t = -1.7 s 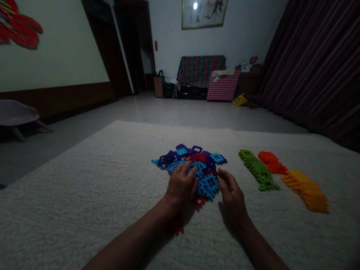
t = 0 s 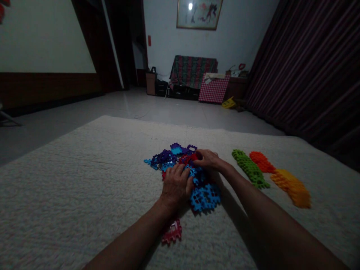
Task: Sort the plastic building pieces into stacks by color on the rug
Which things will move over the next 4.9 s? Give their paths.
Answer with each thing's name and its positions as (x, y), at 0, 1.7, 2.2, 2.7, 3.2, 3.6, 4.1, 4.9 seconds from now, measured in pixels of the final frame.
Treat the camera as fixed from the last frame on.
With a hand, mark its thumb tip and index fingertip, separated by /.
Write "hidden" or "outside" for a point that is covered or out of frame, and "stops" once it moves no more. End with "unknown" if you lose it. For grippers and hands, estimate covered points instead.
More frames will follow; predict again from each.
red square building piece: (192, 158) hidden (230, 178) stops
red open-frame building piece: hidden (182, 160) (182, 160) (181, 163) (208, 150) (214, 158) (223, 169) (223, 169)
left hand: (191, 177)/(191, 171) (189, 175)/(190, 170) (171, 162)/(175, 157) (178, 166)/(179, 163) (179, 167)/(179, 163) (179, 167)/(179, 164) stops
right hand: (194, 160)/(195, 157) (221, 167)/(218, 162) (199, 154)/(197, 152) (184, 161)/(186, 165) (211, 147)/(210, 145) (221, 163)/(220, 156) (207, 165)/(200, 160) (205, 182)/(205, 172)

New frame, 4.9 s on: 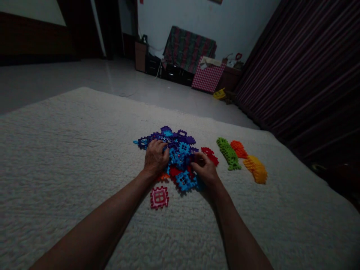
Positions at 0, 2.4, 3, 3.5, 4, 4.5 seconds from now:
solid red building piece: (175, 172) (192, 177) (192, 178) (190, 177) (193, 176) hidden
left hand: (167, 148)/(170, 146) (178, 159)/(179, 150) stops
right hand: (191, 163)/(192, 155) (194, 174)/(187, 164) (194, 176)/(187, 169) (197, 177)/(187, 165) (194, 184)/(185, 170) unknown

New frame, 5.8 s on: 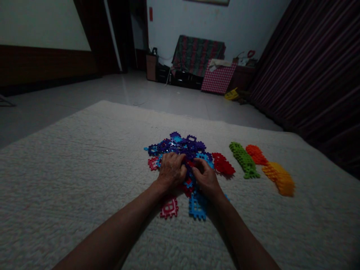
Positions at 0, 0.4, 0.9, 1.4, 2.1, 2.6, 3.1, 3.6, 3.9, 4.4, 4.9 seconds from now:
red open-frame building piece: (190, 166) (190, 162) (202, 160) (231, 151) (220, 158) stops
left hand: (182, 165)/(185, 157) (183, 168)/(190, 157) (179, 166)/(187, 163) (178, 166)/(186, 162) (156, 150)/(163, 145) (159, 160)/(164, 155) (160, 158)/(164, 154) (159, 151)/(160, 148) (152, 146)/(156, 148) (148, 145)/(151, 143) (156, 148)/(159, 147)
right hand: (193, 166)/(193, 159) (192, 166)/(194, 161) (208, 159)/(208, 156) (232, 155)/(233, 153) (182, 184)/(180, 166) (191, 170)/(187, 163) (176, 181)/(171, 179) (166, 190)/(159, 181) (164, 197)/(159, 188) (173, 181)/(169, 176) (174, 181)/(169, 177)

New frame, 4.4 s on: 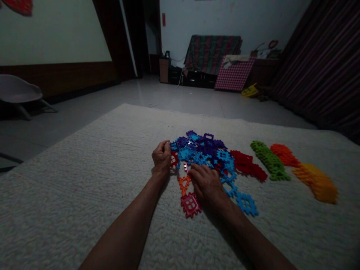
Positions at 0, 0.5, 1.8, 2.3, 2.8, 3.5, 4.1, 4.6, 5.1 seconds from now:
orange building piece: (184, 184) (184, 185) (286, 191) (268, 197) (278, 177) (288, 155) (289, 158) stops
left hand: (167, 143)/(170, 141) (175, 145)/(177, 145) (182, 152)/(182, 152) (181, 152)/(180, 151) stops
right hand: (192, 178)/(188, 172) (193, 177)/(189, 174) (287, 196)/(281, 182) (279, 210)/(268, 185) unknown

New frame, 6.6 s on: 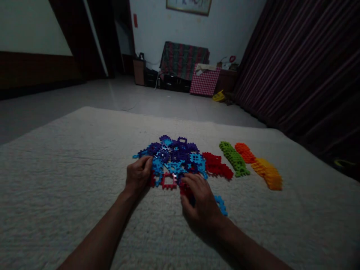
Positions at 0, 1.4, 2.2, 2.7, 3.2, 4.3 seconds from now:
red square building piece: hidden hidden hidden (152, 147) (155, 146) (220, 169)
left hand: (151, 159)/(154, 160) (150, 158)/(152, 159) (139, 157)/(143, 152) (143, 159)/(147, 156) stops
right hand: (185, 195)/(180, 180) (197, 180)/(193, 170) (168, 167)/(161, 160) (161, 161)/(159, 158) (158, 145)/(152, 145) (217, 170)/(214, 161)

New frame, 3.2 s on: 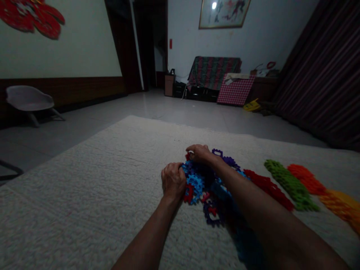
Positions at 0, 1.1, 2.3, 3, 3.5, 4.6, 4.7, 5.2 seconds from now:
red square building piece: (190, 156) (275, 195) hidden hidden hidden hidden hidden hidden
red open-frame building piece: (210, 204) (210, 204) hidden hidden (271, 188) stops
left hand: (180, 169)/(183, 165) (180, 170)/(184, 167) (242, 198)/(233, 193) (248, 189)/(242, 195) (263, 180)/(257, 178) (241, 185)/(245, 166) (238, 184)/(240, 167) (242, 184)/(243, 167)
right hand: (193, 155)/(186, 154) (269, 196)/(264, 183) (268, 214)/(256, 208) (279, 212)/(265, 204) (286, 208)/(280, 198) (280, 208)/(273, 200) stops

